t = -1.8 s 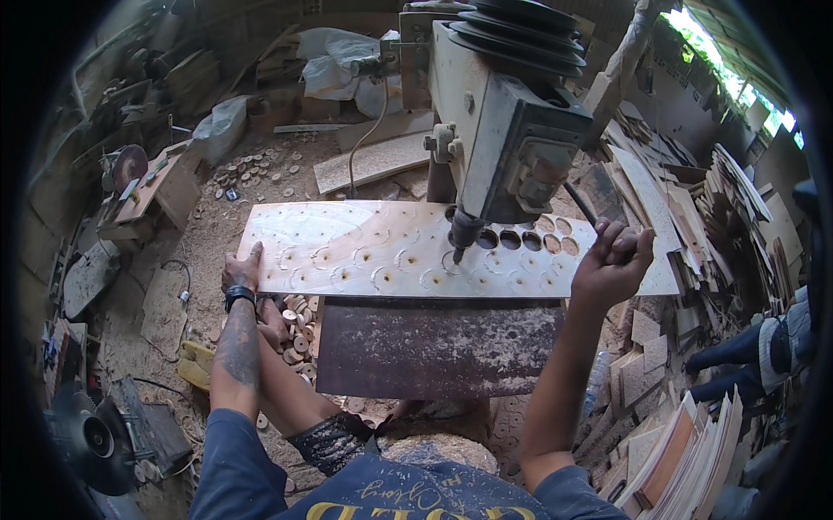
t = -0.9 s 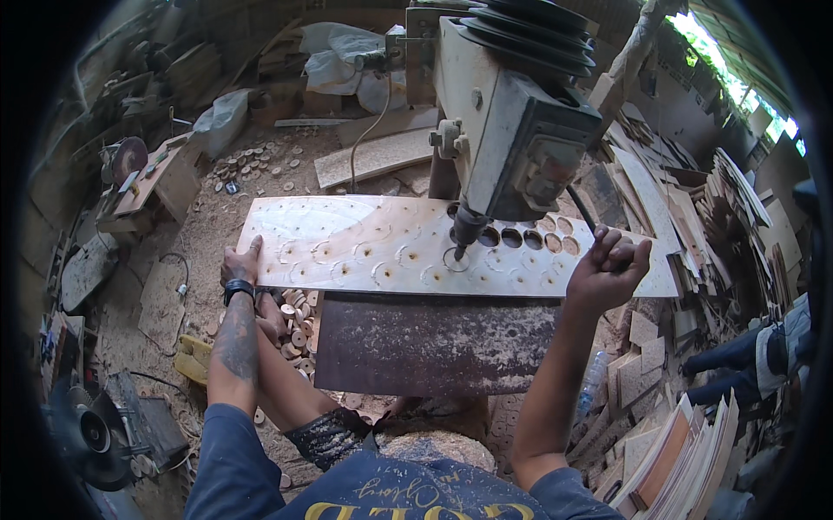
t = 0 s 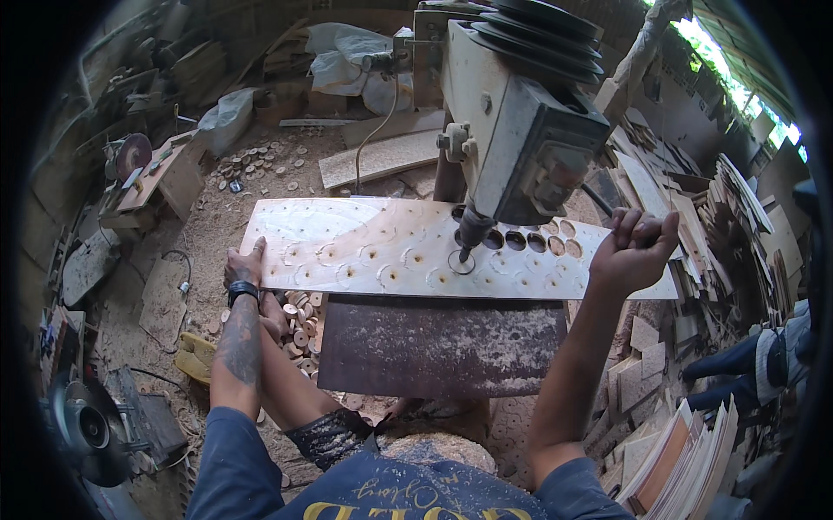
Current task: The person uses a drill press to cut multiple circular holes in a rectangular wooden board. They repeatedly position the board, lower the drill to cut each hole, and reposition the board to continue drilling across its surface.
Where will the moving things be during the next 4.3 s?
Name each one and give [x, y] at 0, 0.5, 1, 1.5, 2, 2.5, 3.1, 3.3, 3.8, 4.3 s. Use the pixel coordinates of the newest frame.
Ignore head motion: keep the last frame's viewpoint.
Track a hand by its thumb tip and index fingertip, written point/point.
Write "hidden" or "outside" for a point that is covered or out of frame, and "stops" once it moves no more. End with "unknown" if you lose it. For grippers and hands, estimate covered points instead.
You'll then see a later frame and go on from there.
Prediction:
long wooden board with circular holes: [463, 250] [463, 250] [449, 249] [430, 250] stops
drill press feed lever: [597, 200] [617, 154] [607, 83] [611, 95] [612, 184] [596, 213] [590, 223] [589, 223] [604, 204] [608, 100]
left hand: [264, 241]/[237, 252] [265, 242]/[237, 253] [248, 244]/[226, 253] [231, 241]/[211, 254] [345, 276]/[319, 235] [376, 302]/[351, 263] [377, 303]/[347, 262] [378, 303]/[346, 264] [381, 301]/[346, 263] [265, 277]/[260, 284]
right hand: [680, 216]/[649, 241] [682, 107]/[669, 135] [594, 20]/[592, 35] [617, 28]/[616, 48] [687, 163]/[669, 197] [668, 236]/[637, 258] [658, 258]/[624, 276] [659, 260]/[624, 276] [692, 220]/[657, 240] [618, 30]/[619, 50]

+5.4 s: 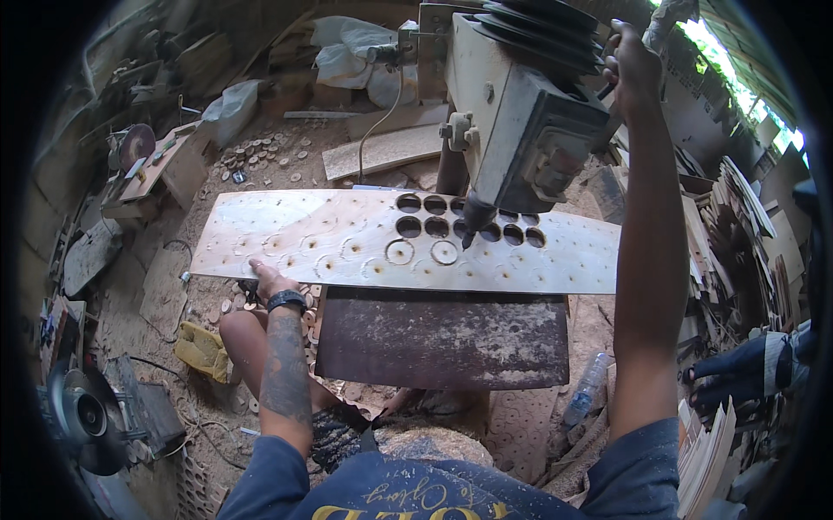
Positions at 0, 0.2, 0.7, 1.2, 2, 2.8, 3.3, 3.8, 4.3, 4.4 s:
drill press feed lever: [607, 90] [610, 96] [625, 102] [631, 161] [611, 199] stops
left hand: [247, 258]/[271, 266] [232, 259]/[254, 266] [238, 257]/[260, 265] [273, 250]/[289, 254] [277, 257]/[283, 271] stops
right hand: [617, 22]/[618, 40] [619, 30]/[619, 47] [641, 42]/[638, 57] [696, 136]/[682, 166] [676, 229]/[651, 247] [670, 239]/[643, 258] stops

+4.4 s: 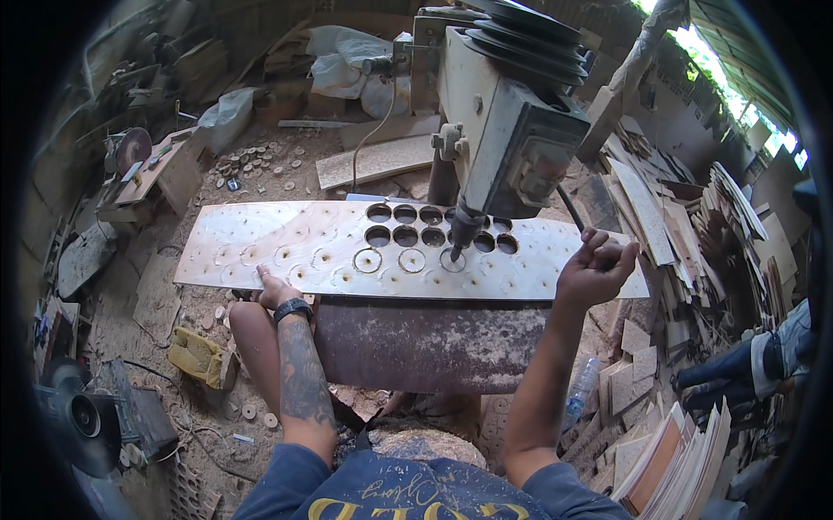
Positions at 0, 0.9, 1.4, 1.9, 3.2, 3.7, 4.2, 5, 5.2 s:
long wooden board with circular holes: [398, 250] [398, 250] [399, 251] [378, 249] [361, 245] stops
drill press feed lever: [571, 211] [578, 206] [603, 132] [589, 96] [567, 183] [552, 207] stops
left hand: [263, 264]/[272, 278] [263, 263]/[268, 278] [263, 264]/[272, 273] [247, 258]/[262, 260] [268, 250]/[283, 254] [270, 251]/[281, 259] [268, 253]/[272, 264] [269, 252]/[272, 263] [268, 253]/[276, 257]
right hand: [640, 247]/[607, 261] [651, 237]/[617, 252] [650, 76]/[634, 97] [592, 32]/[587, 45] [650, 170]/[625, 206] [628, 232]/[595, 253] [617, 249]/[584, 268] [620, 253]/[583, 265] [631, 245]/[591, 257]

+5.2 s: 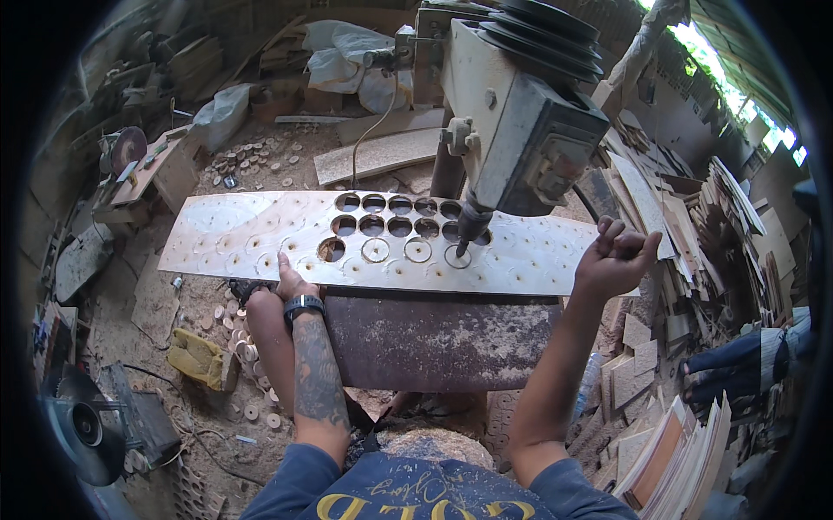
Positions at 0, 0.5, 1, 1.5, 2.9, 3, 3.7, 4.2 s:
drill press feed lever: [587, 205] [608, 106] [610, 95] [602, 99] [601, 177] [599, 179] [588, 201] [584, 204]
left hand: [281, 250]/[288, 255] [284, 250]/[291, 256] [257, 253]/[266, 258] [247, 251]/[254, 257] [257, 253]/[274, 248] [259, 253]/[276, 248] [269, 254]/[280, 252] [267, 255]/[278, 255]
right hand: [660, 238]/[626, 249] [633, 44]/[624, 62] [607, 33]/[602, 46] [617, 38]/[615, 54] [676, 164]/[654, 196] [676, 170]/[652, 200] [657, 224]/[628, 243] [649, 235]/[621, 252]

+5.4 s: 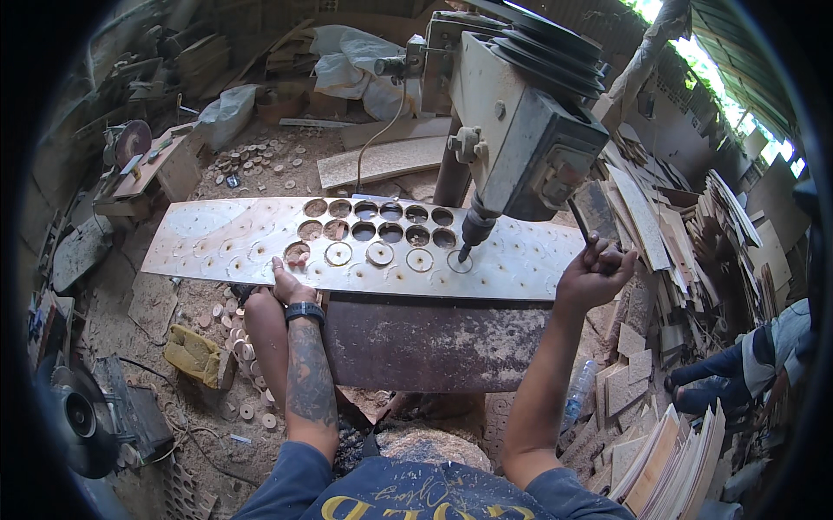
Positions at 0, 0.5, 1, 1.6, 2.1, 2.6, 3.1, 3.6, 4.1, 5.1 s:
long wooden board with circular holes: [368, 246] [368, 245] [368, 245] [370, 245] [332, 260] [303, 272] [300, 279] [299, 278] [299, 282] [311, 284]
drill press feed lever: [579, 221] [587, 215] [605, 184] [602, 100] hidden hidden hidden hidden hidden hidden
left hand: [272, 255]/[283, 256] [272, 255]/[283, 257] [272, 254]/[284, 257] [275, 257]/[282, 257] [197, 251]/[207, 258] [162, 257]/[174, 270] [162, 260]/[172, 267] [160, 258]/[172, 269] [158, 261]/[170, 269] [170, 260]/[177, 269]
right hand: [638, 257]/[607, 271] [653, 240]/[625, 252] [682, 167]/[651, 186] [606, 50]/[594, 61] unknown

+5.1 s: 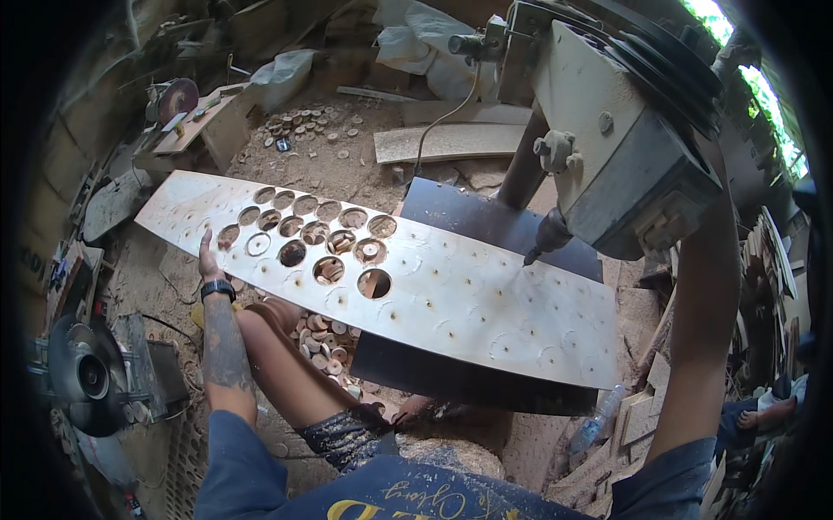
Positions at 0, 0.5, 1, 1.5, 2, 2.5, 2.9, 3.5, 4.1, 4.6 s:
long wooden board with circular holes: [358, 266] [367, 264] [387, 264] [406, 267] [428, 268] [418, 262] [397, 257] [405, 256] [412, 270] [420, 271]
drill press feed lever: hidden hidden hidden hidden hidden hidden hidden hidden outside [464, 13]
left hand: [208, 227]/[215, 237] [218, 218]/[226, 227] [235, 213]/[247, 219] [264, 220]/[274, 229] [295, 232]/[306, 238] [270, 230]/[289, 228] [266, 234]/[279, 233] [223, 229]/[237, 235] [211, 259]/[227, 264] [216, 264]/[232, 269]

